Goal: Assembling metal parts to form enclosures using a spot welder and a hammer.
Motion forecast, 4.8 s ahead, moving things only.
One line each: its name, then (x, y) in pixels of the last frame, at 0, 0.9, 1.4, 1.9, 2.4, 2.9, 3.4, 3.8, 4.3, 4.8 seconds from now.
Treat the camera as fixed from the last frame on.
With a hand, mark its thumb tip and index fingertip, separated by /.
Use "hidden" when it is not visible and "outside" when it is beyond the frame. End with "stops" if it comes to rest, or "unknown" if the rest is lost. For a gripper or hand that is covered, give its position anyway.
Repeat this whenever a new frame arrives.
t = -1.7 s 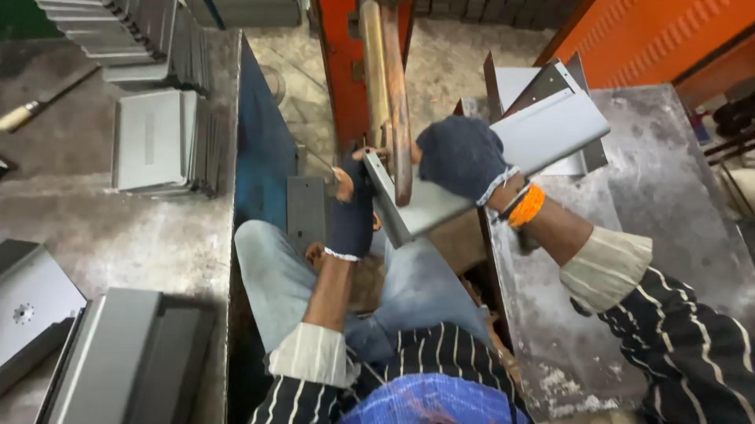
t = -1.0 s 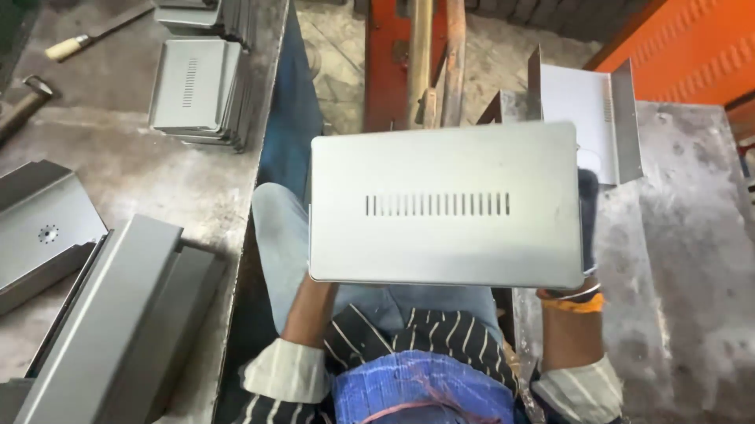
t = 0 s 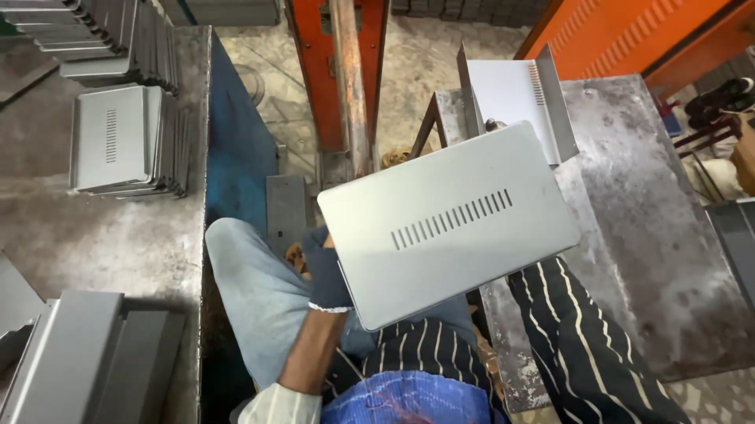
grey metal enclosure with vented ends: (448, 224) (457, 212) (453, 197) (440, 191) (438, 200) (454, 210) (308, 243) (254, 185) (244, 152) (250, 148)
ball-peen hammer with black grip: (494, 126) (597, 176) outside outside (457, 416) (522, 333) (502, 189) (503, 179) stops
left hand: (339, 227)/(347, 234) (352, 236)/(363, 237) (348, 241)/(366, 232) (364, 247)/(374, 239) (352, 247)/(372, 244) (362, 241)/(382, 250) (351, 219)/(345, 239) (337, 160)/(318, 171) (335, 140)/(316, 153) (334, 146)/(323, 152)
right hand: (553, 193)/(541, 190) (596, 205)/(583, 186) outside/(455, 389) (428, 384)/(464, 360) (429, 378)/(464, 357) (506, 334)/(517, 301) (498, 160)/(509, 146) (397, 211)/(392, 165) (378, 212)/(395, 145) (372, 208)/(400, 148)

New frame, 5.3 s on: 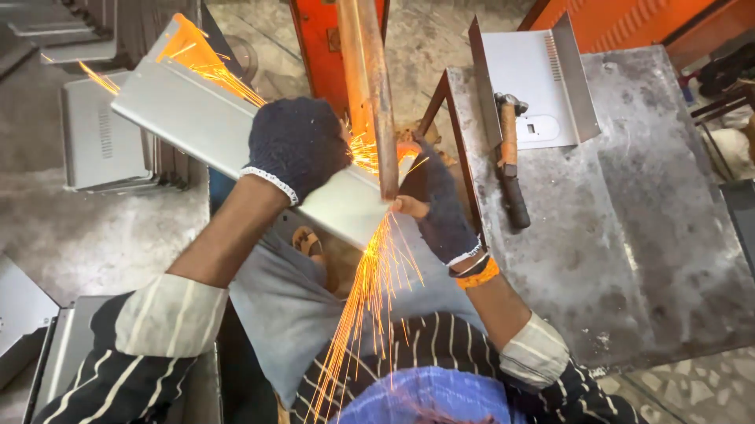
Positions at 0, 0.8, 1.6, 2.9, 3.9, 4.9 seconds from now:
grey metal enclosure with vented ends: (248, 141) (277, 112) (279, 256) (700, 183) (628, 199) (628, 199)
grey enclosure body with ring of holes: (77, 336) (77, 336) (77, 336) hidden (13, 417) (35, 163)
left hand: (341, 147)/(329, 146) (362, 115)/(351, 112) (366, 215)/(345, 223) (536, 242)/(531, 243) (158, 270)/(109, 250) (48, 227)/outside
right hand: (388, 200)/(417, 140) (419, 151)/(423, 109) (434, 267)/(440, 176) (594, 184)/(609, 183) (198, 260)/(192, 237) (212, 208)/(320, 94)

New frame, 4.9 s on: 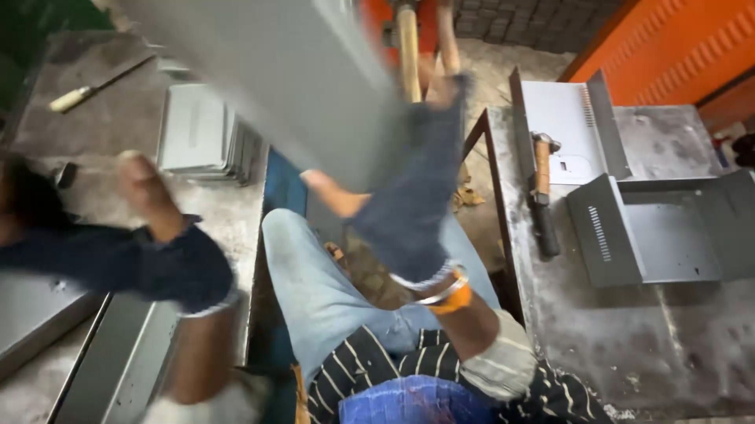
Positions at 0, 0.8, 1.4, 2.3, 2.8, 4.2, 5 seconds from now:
grey enclosure body with ring of holes: (277, 82) (560, 157) (494, 146) (491, 148) (488, 155) (498, 88) (491, 103)
grey vented end plate: (195, 127) (195, 127) (193, 111) (341, 201) (382, 192) (401, 122) (409, 168)
left hand: (210, 157)/(147, 116) (482, 222)/(484, 225) (258, 116)/(241, 99) (358, 216)/(373, 220) (364, 196)/(390, 217) (428, 200)/(383, 121) (373, 156)/(339, 124)
right hand: (310, 167)/(438, 63) (547, 234)/(513, 210) (458, 252)/(466, 224) (456, 252)/(465, 225) (461, 254)/(464, 222) (473, 155)/(462, 149) (494, 181)/(495, 169)

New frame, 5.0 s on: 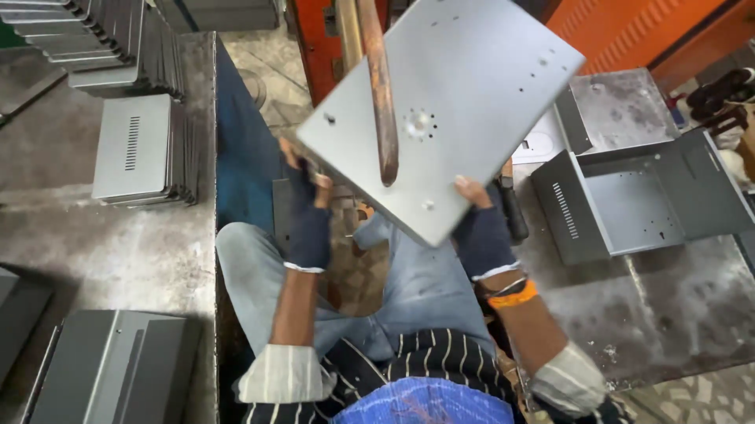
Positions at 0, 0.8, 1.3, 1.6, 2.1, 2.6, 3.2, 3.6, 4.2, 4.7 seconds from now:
grey enclosure body with ring of holes: (442, 112) (440, 112) (440, 112) (452, 102) (456, 105) (404, 108) (364, 106) (347, 119) (404, 150) (475, 150)
grey vented end plate: (360, 194) (438, 209) (441, 214) (458, 198) (462, 205) (405, 214) (353, 208) (332, 219) (352, 205) (372, 187)
left hand: (326, 173)/(285, 141) (354, 194)/(364, 173) (355, 198)/(364, 181) (389, 196)/(374, 160) (388, 206)/(360, 156) (320, 210)/(317, 181) (269, 206)/(282, 215) (251, 203)/(267, 193) (337, 178)/(305, 169) (379, 186)/(352, 136)
right hand: (460, 185)/(460, 171) (515, 139)/(496, 138) (512, 150)/(491, 149) (527, 121)/(501, 105) (521, 117)/(488, 109) (481, 136)/(471, 131) (435, 136)/(423, 135) (414, 149)/(401, 139) (452, 148)/(495, 112) (417, 119)/(434, 146)

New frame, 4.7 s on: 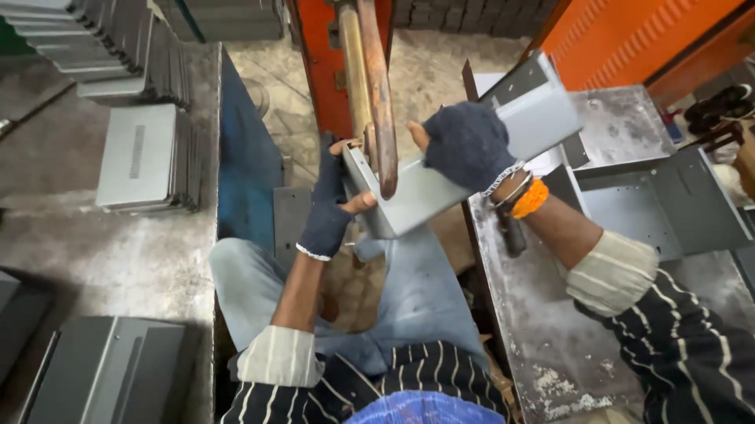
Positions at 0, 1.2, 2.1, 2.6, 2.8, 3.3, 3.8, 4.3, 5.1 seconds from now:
grey enclosure body with ring of holes: (466, 159) (470, 157) (464, 157) (420, 243) (395, 253) (287, 200) (260, 154) (258, 159) (266, 164)
grey vented end plate: (366, 194) (368, 207) (364, 205) (344, 258) (395, 253) (401, 227) (388, 209) (390, 212) (394, 201)
left hand: (372, 193)/(347, 144) (374, 209)/(356, 159) (350, 177)/(352, 162) (253, 233)/(297, 212) (271, 232)/(298, 231) (351, 166)/(331, 180) (335, 143)/(315, 153) (335, 160)/(331, 158) (342, 145)/(330, 144)
right hand: (410, 129)/(426, 155) (415, 151)/(442, 163) (407, 137)/(429, 152) (427, 192)/(440, 218) (470, 200)/(462, 213) (416, 227)/(421, 182) (382, 215)/(400, 156) (383, 215)/(402, 160) (388, 200)/(403, 146)

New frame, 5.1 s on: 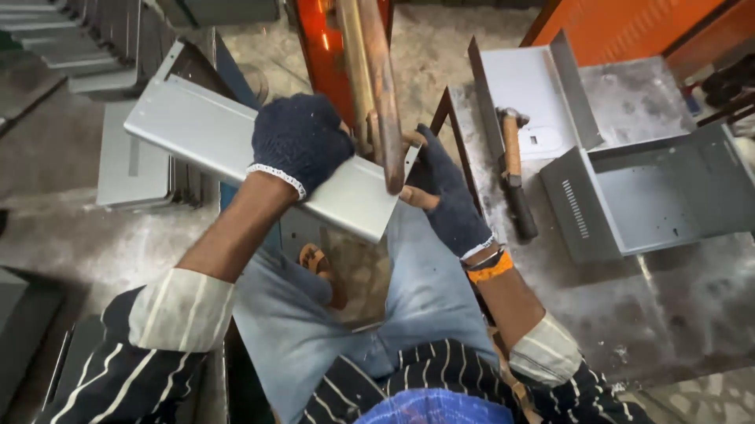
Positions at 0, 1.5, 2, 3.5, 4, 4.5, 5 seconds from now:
grey metal enclosure with vented ends: (646, 194) (646, 194) (646, 194) (611, 193) (594, 199) stops
grey enclosure body with ring of holes: (265, 153) (353, 304) (713, 212) (716, 196) stops
grey vented end plate: (401, 188) (498, 272) outside outside stops
grey folded enclosure body: (77, 347) (77, 347) (77, 347) (77, 347) (77, 347) (117, 394) (100, 391)
left hand: (346, 131)/(333, 130) (436, 242)/(410, 258) (711, 361)/(719, 312) (557, 266)/(552, 254) (457, 236)/(469, 227) (170, 379)/(122, 399) (211, 346)/(190, 342)
right hand: (396, 190)/(411, 132) (509, 221)/(499, 196) outside (605, 216)/(619, 207) (480, 224)/(484, 213) (306, 299)/(298, 286) (214, 334)/(160, 315)

